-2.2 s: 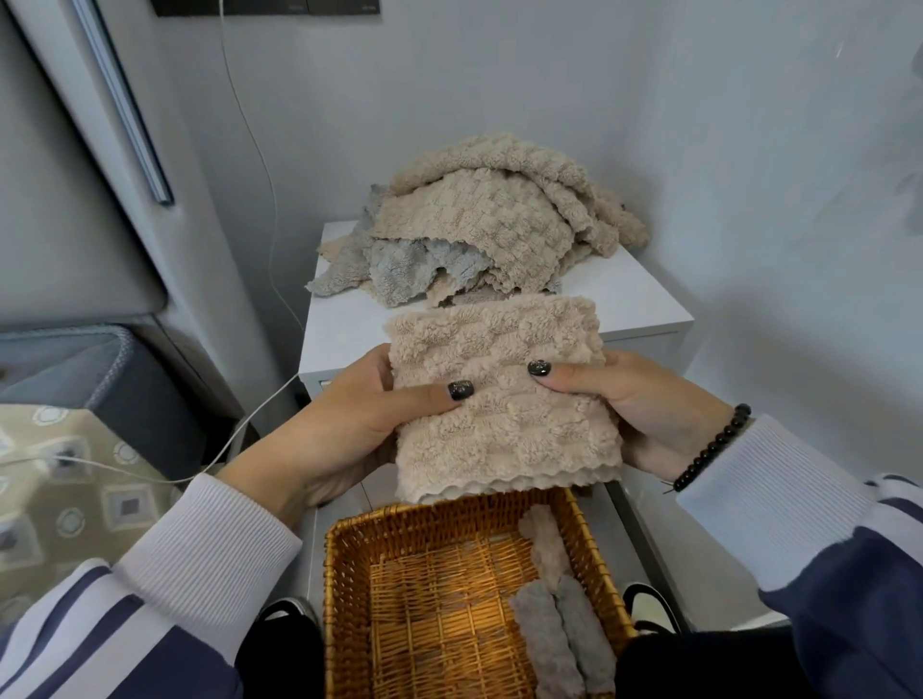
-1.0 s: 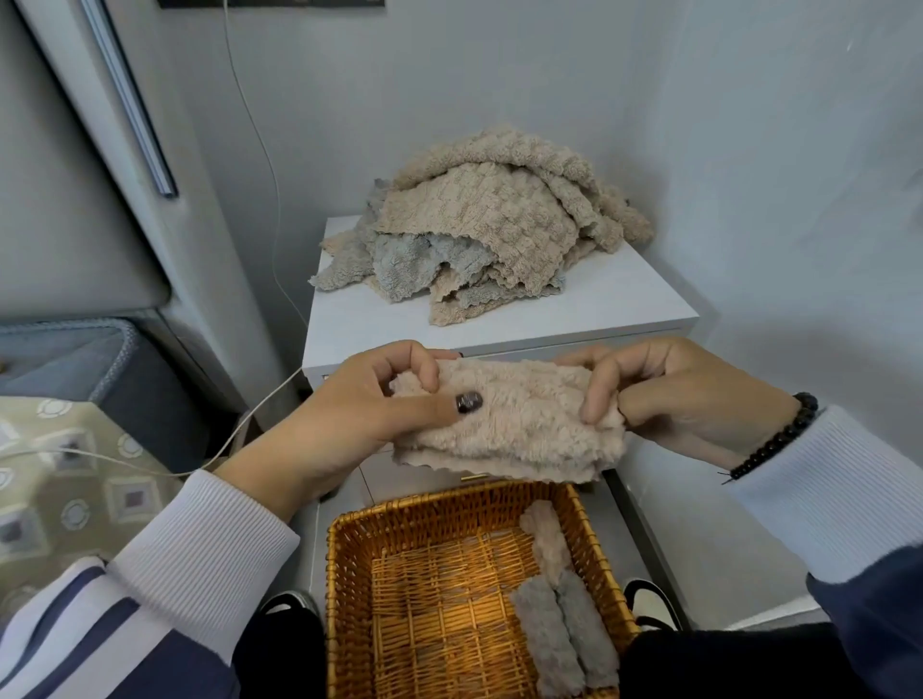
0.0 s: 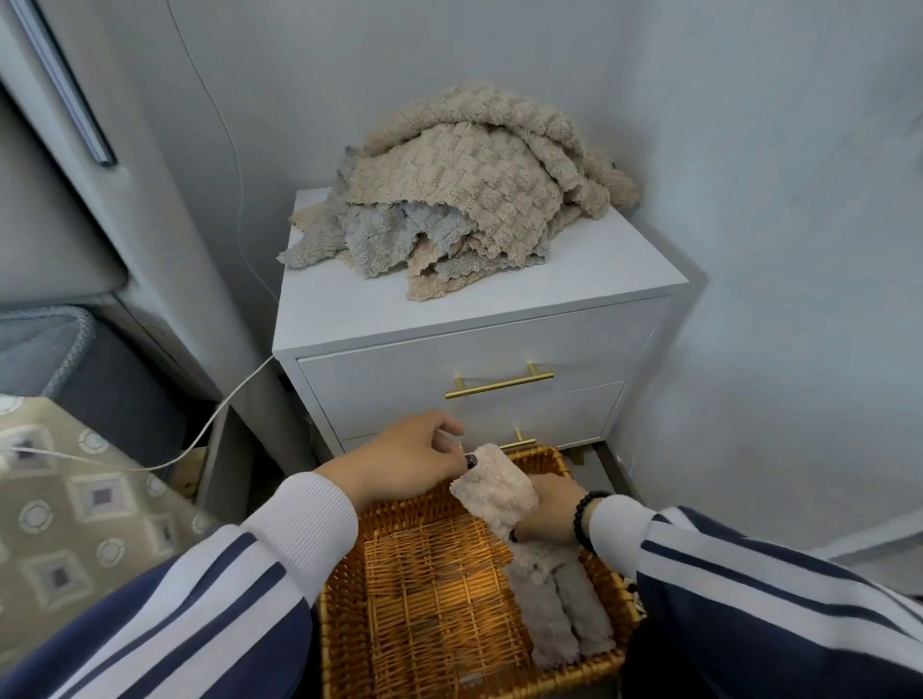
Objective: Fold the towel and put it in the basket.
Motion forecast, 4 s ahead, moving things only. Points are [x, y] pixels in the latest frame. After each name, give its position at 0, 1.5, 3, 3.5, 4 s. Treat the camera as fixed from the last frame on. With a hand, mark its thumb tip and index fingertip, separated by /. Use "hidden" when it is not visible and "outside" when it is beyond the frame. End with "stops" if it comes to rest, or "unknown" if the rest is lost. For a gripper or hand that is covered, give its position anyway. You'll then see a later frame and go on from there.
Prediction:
beige textured towel: [496, 491] [507, 491] [533, 525] [520, 518] [520, 518]
left hand: [470, 457]/[469, 430] [524, 492]/[525, 509] [551, 474]/[554, 492] [510, 467]/[507, 486] [520, 436]/[503, 443]
right hand: [505, 529]/[511, 499] [514, 535]/[526, 514] unknown

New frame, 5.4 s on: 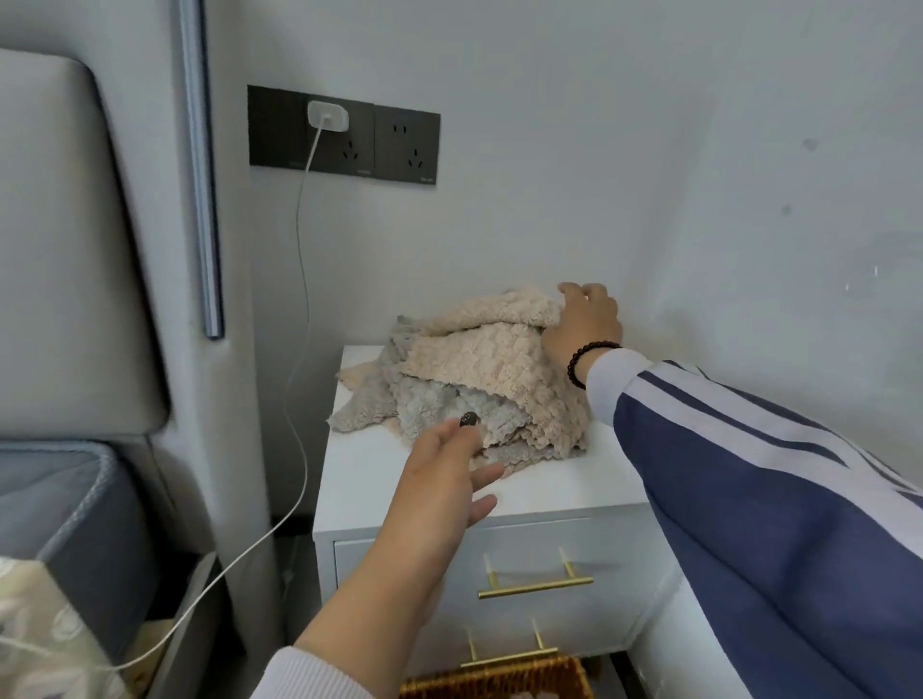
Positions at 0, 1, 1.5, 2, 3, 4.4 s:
beige textured towel: [505, 350] [565, 547] [495, 620] [540, 590] [541, 604] [571, 555]
left hand: [470, 428]/[471, 423] [517, 481]/[511, 451] [507, 557]/[456, 499] [519, 592]/[501, 545] [534, 528]/[546, 526] [417, 514]/[452, 524]
right hand: [554, 329]/[561, 290] [659, 503]/[598, 516] [541, 557]/[558, 576] [623, 507]/[649, 524] [588, 538]/[555, 547] [766, 551]/[736, 538]

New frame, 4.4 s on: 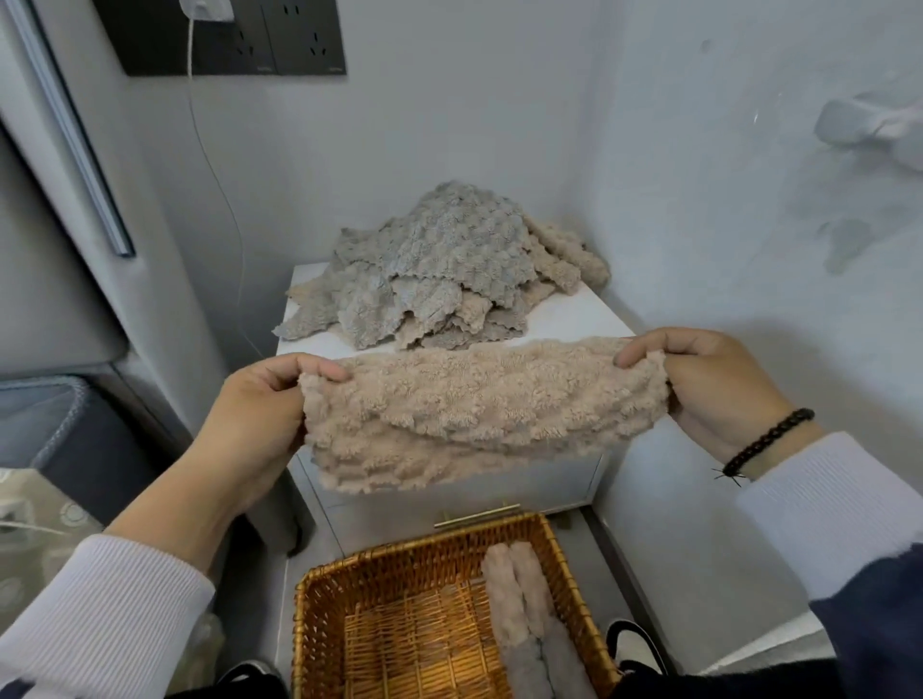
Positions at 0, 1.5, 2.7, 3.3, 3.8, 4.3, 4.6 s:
beige textured towel: [485, 411] [415, 378] [419, 369] [416, 370] [435, 380] [451, 401] [459, 413]
left hand: [336, 388]/[353, 386] [302, 356]/[303, 342] [321, 356]/[285, 337] [304, 328]/[300, 344] [333, 376]/[331, 350] [320, 409]/[337, 386] [333, 401]/[341, 364]
right hand: [655, 386]/[615, 373] [509, 316]/[518, 331] [520, 322]/[520, 313] [519, 334]/[524, 316] [548, 348]/[548, 321] [601, 374]/[599, 349] [598, 352]/[610, 334]

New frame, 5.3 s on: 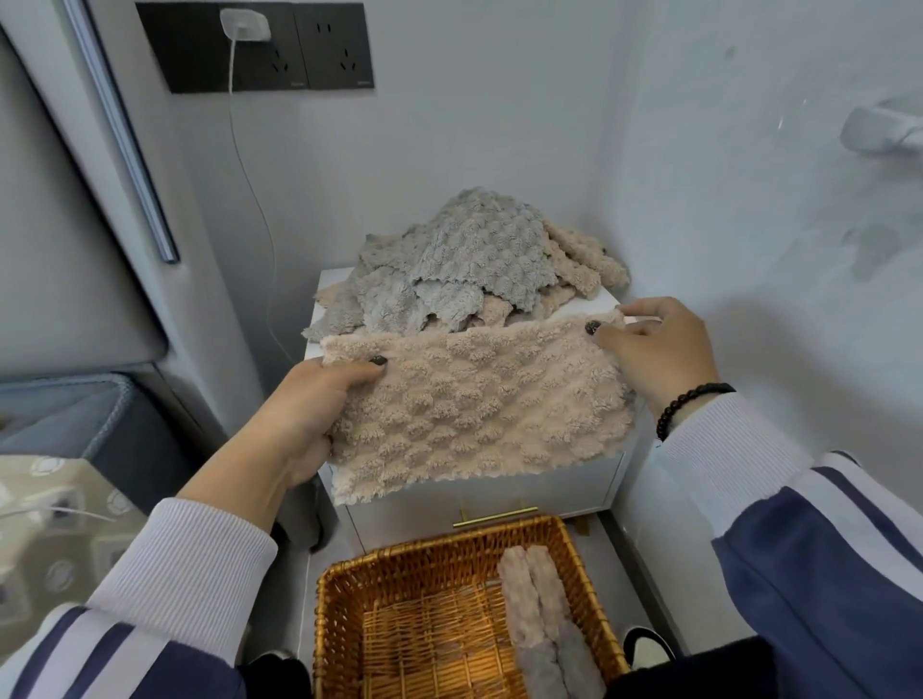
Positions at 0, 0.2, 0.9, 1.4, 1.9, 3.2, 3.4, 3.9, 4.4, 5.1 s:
beige textured towel: [479, 404] [478, 422] [463, 472] [464, 416] [474, 459] [503, 417] [506, 426] [471, 442] [450, 442] [474, 514]
left hand: [387, 367]/[397, 373] [403, 370]/[412, 378] [424, 354]/[475, 389] [413, 354]/[446, 362] [452, 396]/[448, 369] [438, 329]/[447, 329] [488, 405]/[482, 394] [413, 457]/[440, 415] [376, 459]/[408, 402] [454, 543]/[454, 452]
right hand: [591, 322]/[616, 304] [557, 333]/[581, 303] [460, 420]/[441, 370] [516, 347]/[545, 306] [478, 398]/[488, 368] [526, 407]/[504, 394] [520, 406]/[511, 403] [520, 453]/[487, 415] [519, 442]/[472, 397] [503, 535]/[484, 447]

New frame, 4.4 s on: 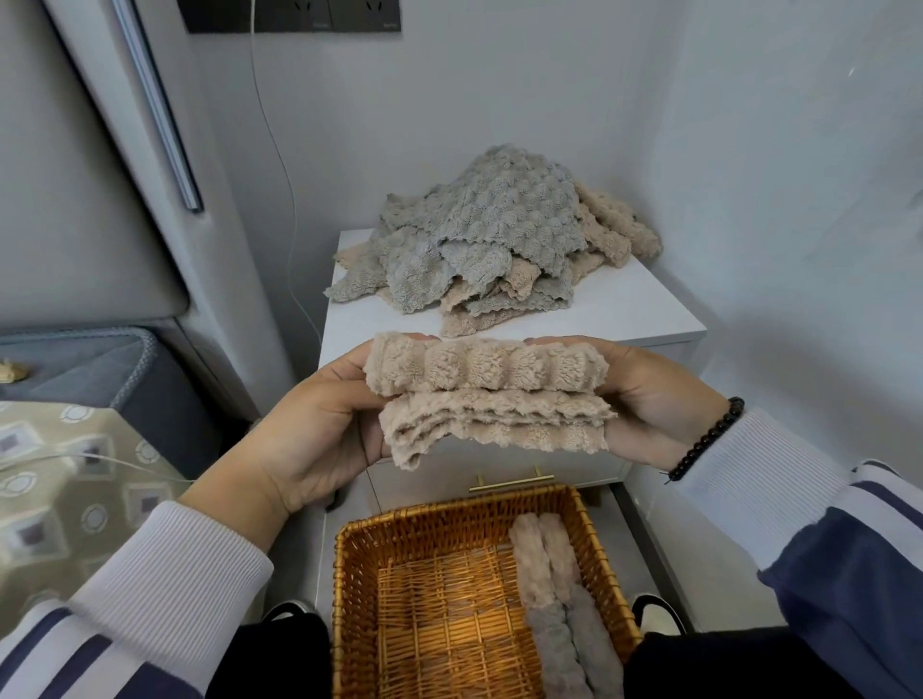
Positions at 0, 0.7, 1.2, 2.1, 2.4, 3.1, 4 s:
beige textured towel: [490, 396] [500, 475] [496, 546] [488, 549] [505, 549] [517, 564] [503, 546]
left hand: [413, 411]/[444, 356] [482, 502]/[481, 413] [469, 566]/[476, 529] [487, 563]/[491, 562] [519, 532]/[519, 553] [517, 522]/[517, 539] [526, 439]/[525, 467]
right hand: [559, 400]/[508, 355] [530, 496]/[511, 410] [524, 572]/[523, 559] [490, 582]/[492, 586] [514, 592]/[519, 580] [529, 605]/[527, 608] [589, 484]/[591, 486]

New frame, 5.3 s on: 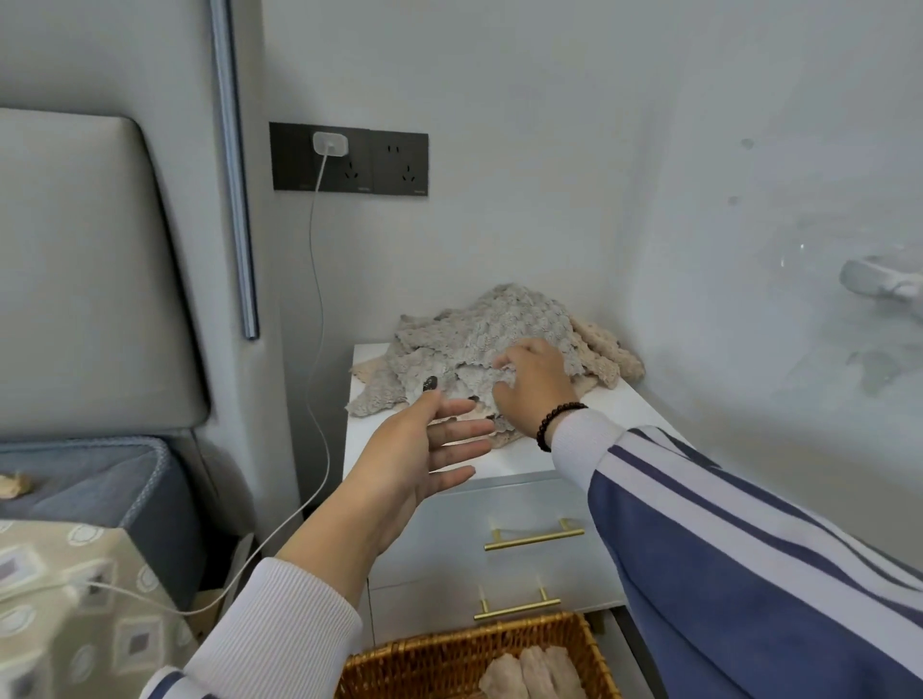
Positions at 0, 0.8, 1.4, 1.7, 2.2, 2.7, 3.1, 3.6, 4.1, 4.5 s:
gray textured towel: [508, 326] [515, 347] [549, 427] [560, 457] [557, 547] [493, 472] [477, 438] [484, 450] [478, 465] [481, 471]
left hand: [433, 390]/[476, 408] [471, 407]/[487, 416] [530, 450]/[544, 437] [495, 448]/[510, 433] [472, 420]/[460, 433] [417, 398]/[418, 423] [411, 359]/[418, 377] [413, 418]/[401, 418] [407, 429]/[409, 427] [413, 429]/[425, 407]
right hand: [502, 380]/[494, 364] [570, 361]/[562, 333] [611, 402]/[596, 382] [654, 388]/[635, 368] [619, 471]/[644, 466] [611, 405]/[630, 421] [573, 377]/[576, 372] [570, 401]/[576, 399] [579, 428]/[580, 430] [577, 437]/[567, 416]

